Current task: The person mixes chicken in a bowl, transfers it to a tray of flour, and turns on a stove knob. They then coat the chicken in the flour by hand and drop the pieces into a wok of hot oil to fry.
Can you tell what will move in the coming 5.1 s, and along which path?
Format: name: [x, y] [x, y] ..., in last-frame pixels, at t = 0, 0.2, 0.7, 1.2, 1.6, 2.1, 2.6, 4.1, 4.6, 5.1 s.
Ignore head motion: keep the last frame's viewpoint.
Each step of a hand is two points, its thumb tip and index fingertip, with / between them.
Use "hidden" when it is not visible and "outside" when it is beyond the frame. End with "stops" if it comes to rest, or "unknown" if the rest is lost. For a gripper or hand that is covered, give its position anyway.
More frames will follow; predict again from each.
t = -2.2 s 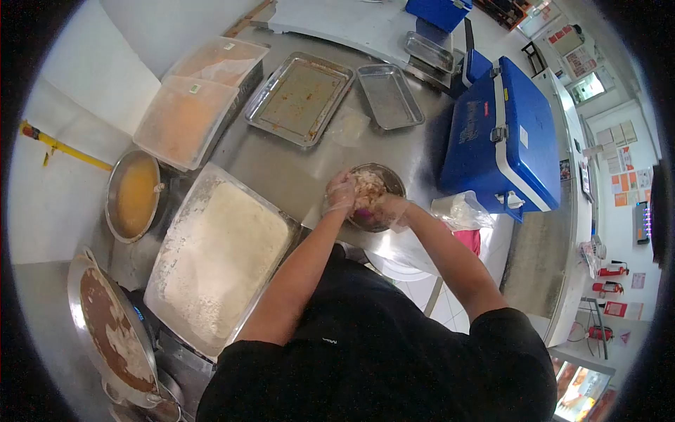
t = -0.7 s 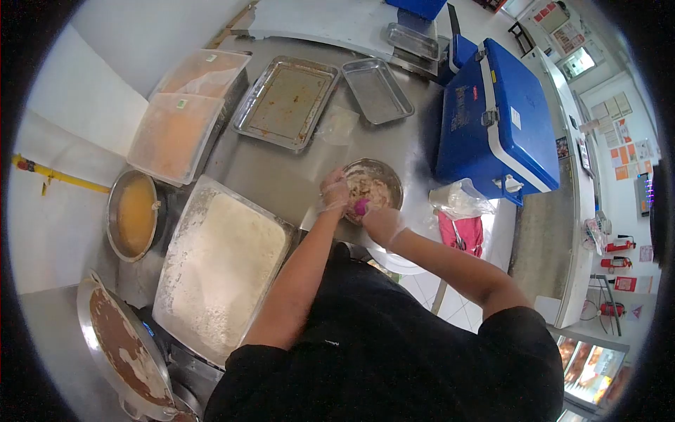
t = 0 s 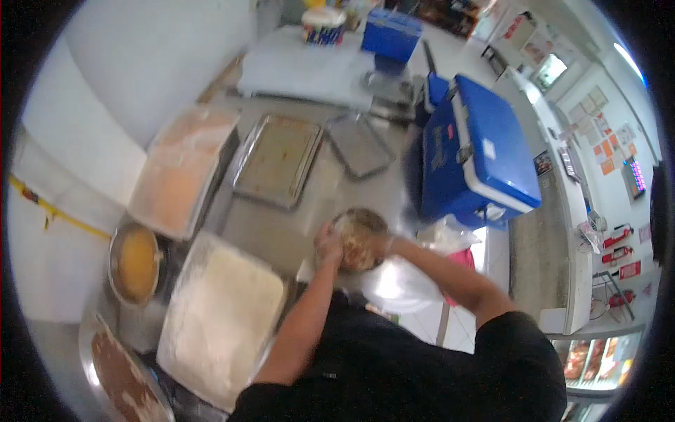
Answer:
pink-handled spatula: hidden hidden hidden hidden [351, 250] [350, 249] hidden [349, 241] [362, 223] [359, 227]
batch of raw chicken pieces: [358, 249] [354, 235] [354, 230] [354, 237] [357, 235] [357, 230] [355, 241] [353, 234] [352, 239] [357, 234]
right hand: [360, 249]/[352, 234] [363, 256]/[360, 253] [350, 245]/[353, 239] [373, 236]/[376, 232] [359, 261]/[363, 258] [355, 249]/[362, 248] [366, 244]/[370, 242] [359, 245]/[358, 247] [364, 230]/[364, 223] [356, 255]/[356, 251]

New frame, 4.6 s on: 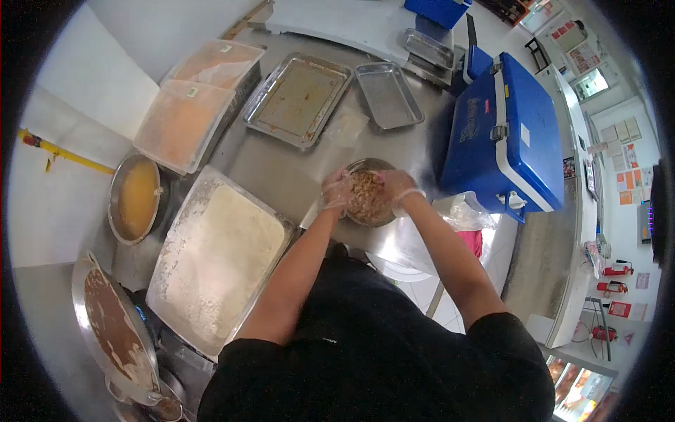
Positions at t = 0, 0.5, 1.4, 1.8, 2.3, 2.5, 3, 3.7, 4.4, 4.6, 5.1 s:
small steel mixing bowl: [370, 192] [373, 190] [369, 187] [370, 187] [369, 188] [368, 188] [368, 188] [364, 185] [367, 181] [370, 183] [316, 170]
pink-handled spatula: [379, 179] [375, 183] [368, 190] [364, 189] [358, 187] [356, 187] [373, 173] [368, 167] [381, 177] [369, 182] [329, 196]
batch of raw chicken pieces: [366, 194] [373, 192] [366, 179] [365, 186] [366, 192] [366, 204] [369, 197] [368, 195] [363, 187] [356, 187] [313, 168]
left hand: [345, 174]/[348, 172] [346, 173]/[347, 169] [341, 171]/[341, 171] [341, 171]/[341, 170] [341, 171]/[340, 168] [340, 170]/[339, 167] [346, 169]/[346, 167] [341, 166]/[341, 163] [339, 170]/[337, 172] [342, 181]/[336, 185] [281, 187]/[279, 189]
right hand: [380, 188]/[381, 180] [367, 212]/[368, 207] [372, 204]/[372, 207] [364, 193]/[371, 189] [375, 180]/[380, 181] [368, 189]/[367, 189] [379, 185]/[379, 179] [378, 179]/[382, 177] [390, 184]/[386, 181] [366, 190]/[368, 185] [332, 181]/[339, 178]

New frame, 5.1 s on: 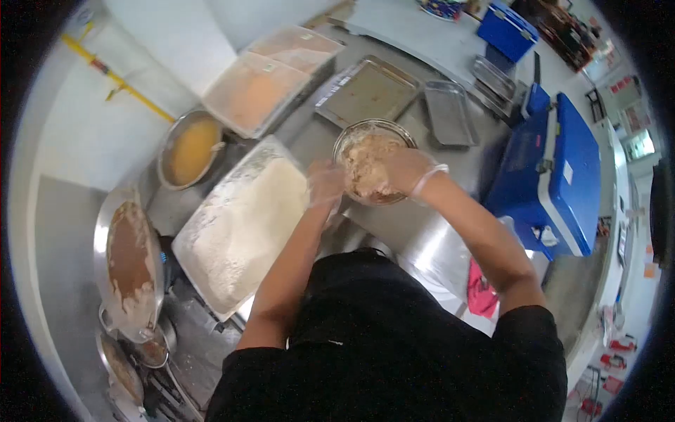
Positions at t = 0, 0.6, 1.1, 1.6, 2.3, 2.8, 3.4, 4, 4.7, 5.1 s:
small steel mixing bowl: [374, 161] [230, 219] [241, 214] [248, 205] [235, 211] [244, 195] [409, 181] [392, 175] stops
pink-handled spatula: [382, 186] [237, 209] [256, 201] [256, 204] [257, 209] [277, 202] [411, 184] stops
batch of raw chicken pieces: [368, 166] [252, 201] [264, 214] [270, 239] [284, 229] [284, 229] [284, 229] [284, 229] [284, 229] [290, 232]
large rectangular tray of flour: [245, 226] [245, 226] [245, 226] [245, 226] [245, 226] [245, 226] [245, 226] [249, 227] [229, 265] [250, 252]
left hand: [339, 169]/[337, 170] [207, 215]/[207, 216] [225, 214]/[225, 211] [228, 214]/[228, 214] [214, 216]/[214, 213] [219, 197]/[219, 196] [386, 190]/[381, 186] [222, 278]/[217, 275] [230, 293]/[230, 294] [252, 250]/[254, 252]
right hand: [389, 172]/[395, 171] [239, 224]/[245, 218] [260, 221]/[264, 216] [266, 226]/[265, 220] [264, 217]/[268, 214] [279, 206]/[292, 201] [440, 159]/[431, 145] [285, 194]/[293, 145] [235, 239]/[212, 210] [262, 226]/[255, 221]

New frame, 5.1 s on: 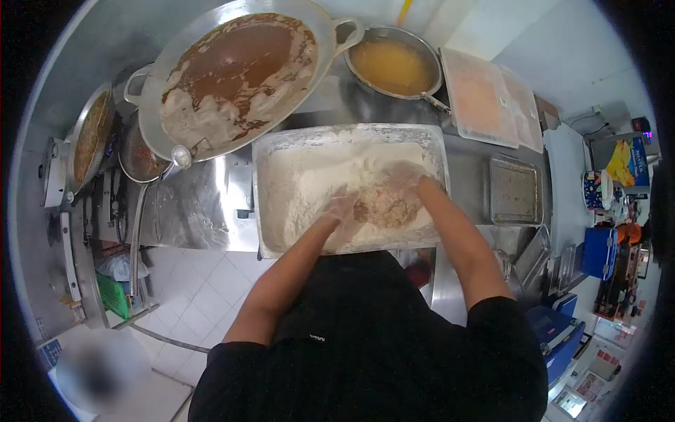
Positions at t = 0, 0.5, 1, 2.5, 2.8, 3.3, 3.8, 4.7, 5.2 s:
batch of raw chicken pieces: [384, 207] [373, 199] [367, 212] [367, 193] [359, 196] [361, 209] [360, 188] [361, 192] [350, 204]
left hand: [358, 193]/[348, 191] [353, 165]/[370, 169] [341, 190]/[339, 185] [345, 183]/[319, 175] [350, 160]/[342, 152] [364, 188]/[364, 189] [351, 167]/[334, 152] [340, 185]/[325, 162] [334, 187]/[337, 189]
right hand: [393, 191]/[388, 179] [389, 184]/[385, 172] [393, 191]/[399, 174] [378, 180]/[391, 160] [360, 178]/[357, 166] [366, 191]/[377, 186] [377, 164]/[384, 154] [382, 166]/[392, 160] [396, 191]/[399, 185]

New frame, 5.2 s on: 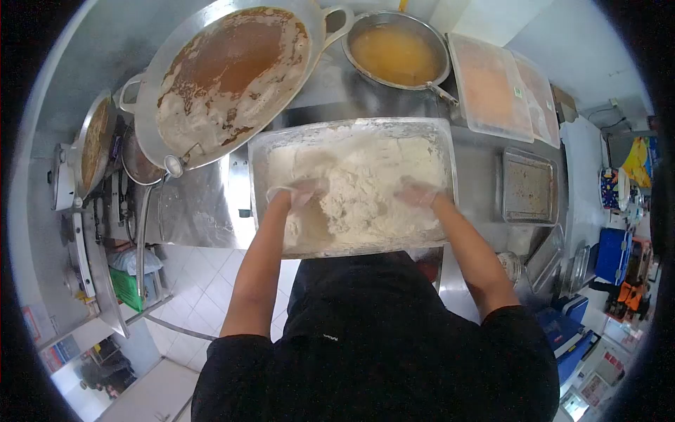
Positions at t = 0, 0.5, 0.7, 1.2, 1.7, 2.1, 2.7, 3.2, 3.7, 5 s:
batch of raw chicken pieces: [353, 200] [378, 195] [361, 196] [372, 197] [366, 199] [356, 198] [369, 194] [365, 203] [366, 193] [365, 187]
left hand: [332, 187]/[336, 188] [351, 188]/[333, 166] [338, 178]/[341, 173] [344, 195]/[334, 164] [354, 198]/[347, 177] [327, 187]/[333, 188] [349, 175]/[344, 162] [342, 210]/[351, 198] [356, 190]/[358, 179] [357, 186]/[355, 177]
right hand: [399, 190]/[404, 183] [414, 179]/[409, 172] [410, 182]/[411, 177] [419, 168]/[399, 162] [435, 154]/[392, 151] [410, 177]/[400, 171] [386, 168]/[397, 161] [383, 218]/[374, 191] [384, 178]/[394, 167] [384, 171]/[383, 171]

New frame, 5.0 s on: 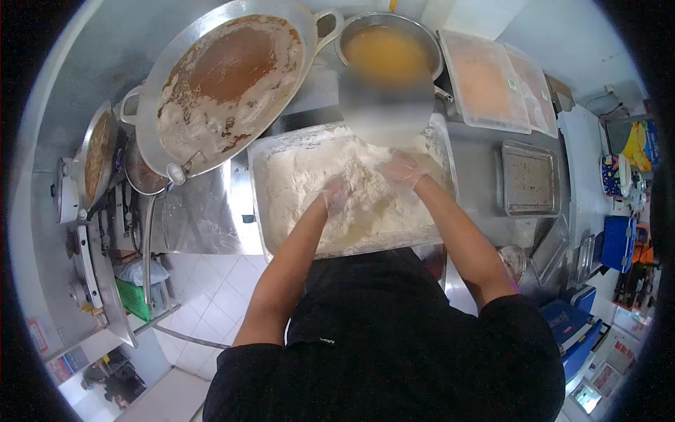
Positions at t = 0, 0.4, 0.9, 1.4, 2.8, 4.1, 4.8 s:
batch of raw chicken pieces: [365, 187] [356, 177] [362, 189] [372, 187] [358, 183] [358, 185] [351, 176]
left hand: [356, 187]/[355, 177] [336, 164]/[338, 156] [350, 203]/[346, 180] [338, 197]/[337, 182] [349, 181]/[349, 167] [338, 174]/[333, 163] [354, 195]/[335, 166]
right hand: [383, 170]/[382, 171] [376, 160]/[372, 153] [379, 199]/[379, 178] [394, 170]/[399, 154] [363, 162]/[363, 162] [372, 173]/[365, 156] [359, 183]/[365, 169]

